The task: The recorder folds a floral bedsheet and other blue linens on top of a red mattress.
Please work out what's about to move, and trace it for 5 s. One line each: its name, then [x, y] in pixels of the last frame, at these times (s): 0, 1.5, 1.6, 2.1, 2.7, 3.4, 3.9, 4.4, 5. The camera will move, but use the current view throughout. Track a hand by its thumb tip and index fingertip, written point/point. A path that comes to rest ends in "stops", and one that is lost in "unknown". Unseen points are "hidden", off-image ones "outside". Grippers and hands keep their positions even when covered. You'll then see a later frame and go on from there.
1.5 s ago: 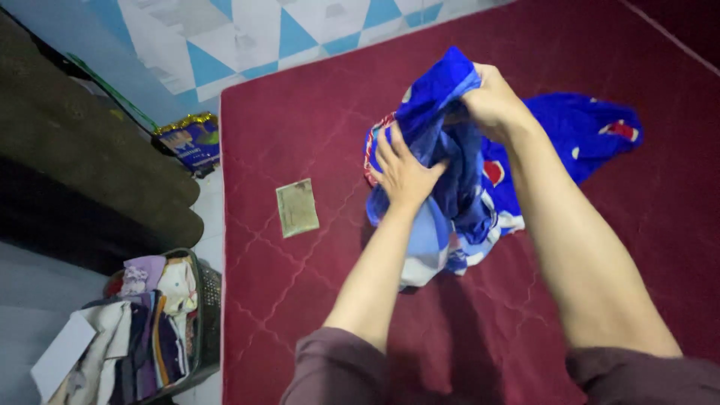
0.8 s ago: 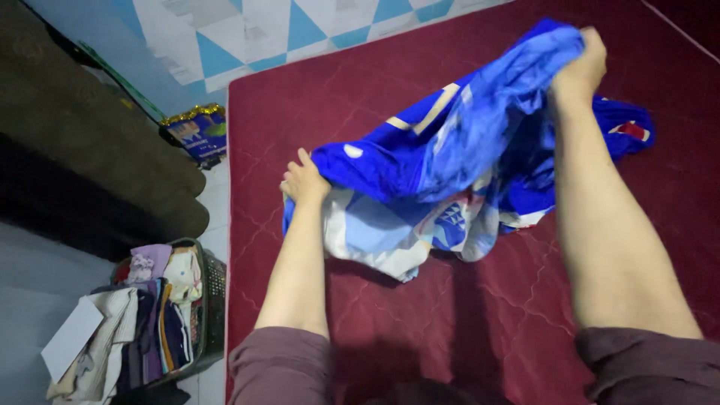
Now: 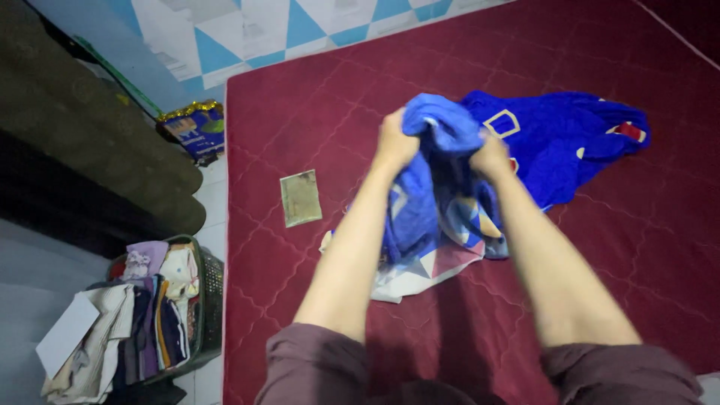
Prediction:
blue patterned bedsheet: [467, 180] [449, 173] [448, 183] [444, 177] [444, 191] [449, 190] [458, 184] [443, 187] [454, 200]
left hand: [417, 114]/[416, 103] [424, 121]/[412, 108] [420, 116]/[404, 108] [400, 137]/[394, 137] [399, 193]/[397, 178] [387, 178]/[381, 160] [410, 167]/[411, 164] [357, 128]/[349, 120] [425, 177]/[428, 148]
right hand: [473, 150]/[475, 127] [453, 141]/[473, 113] [462, 148]/[476, 135] [408, 197]/[416, 190] [427, 177]/[422, 169] [448, 212]/[455, 202] [421, 204]/[424, 168] [493, 205]/[495, 201] [438, 156]/[431, 164]

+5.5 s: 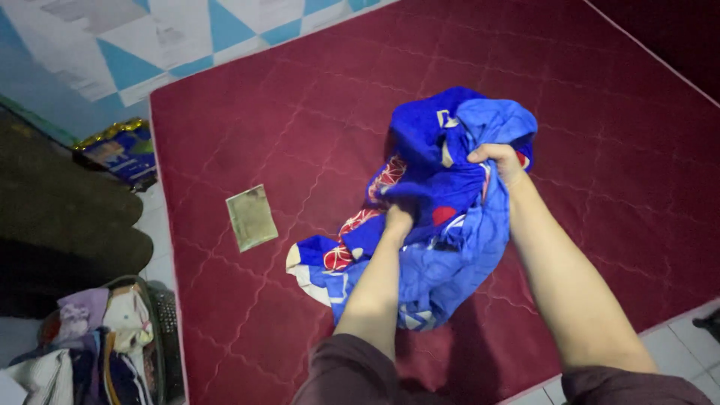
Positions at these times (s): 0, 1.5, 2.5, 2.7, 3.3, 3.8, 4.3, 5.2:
blue patterned bedsheet: [444, 208] [440, 213] [456, 204] [458, 208] [467, 209] [469, 214] [468, 207] [455, 193]
left hand: [409, 203]/[404, 199] [407, 201]/[401, 187] [433, 210]/[425, 183] [435, 188]/[437, 187] [448, 165]/[454, 149] [443, 159]/[435, 140] [431, 177]/[429, 176] [400, 133]/[404, 133]
right hand: [474, 156]/[449, 144] [478, 137]/[467, 131] [561, 86]/[566, 104] [591, 88]/[592, 95] [599, 109]/[601, 119] [496, 111]/[486, 108] [516, 105]/[518, 97] [534, 71]/[529, 64]

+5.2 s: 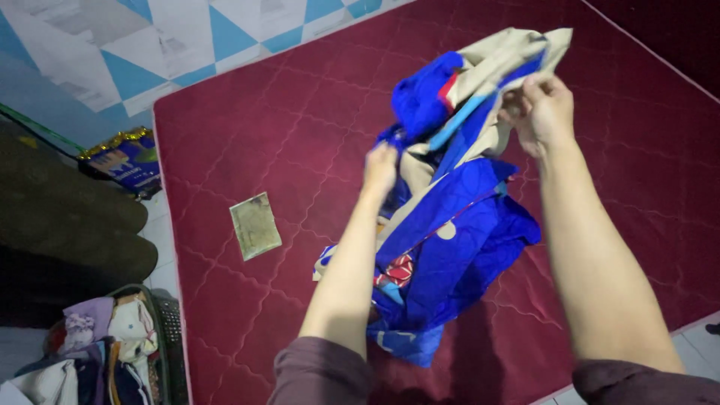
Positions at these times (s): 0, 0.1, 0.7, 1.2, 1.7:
blue patterned bedsheet: [447, 202] [436, 206] [435, 209] [431, 210] [429, 198]
left hand: [390, 143]/[395, 142] [370, 111]/[383, 113] [407, 163]/[373, 124] [386, 98]/[385, 82] [416, 191]/[398, 176]
right hand: [521, 79]/[516, 73] [499, 99]/[497, 88] [433, 90]/[423, 91] [411, 142]/[414, 140] [418, 82]/[408, 81]

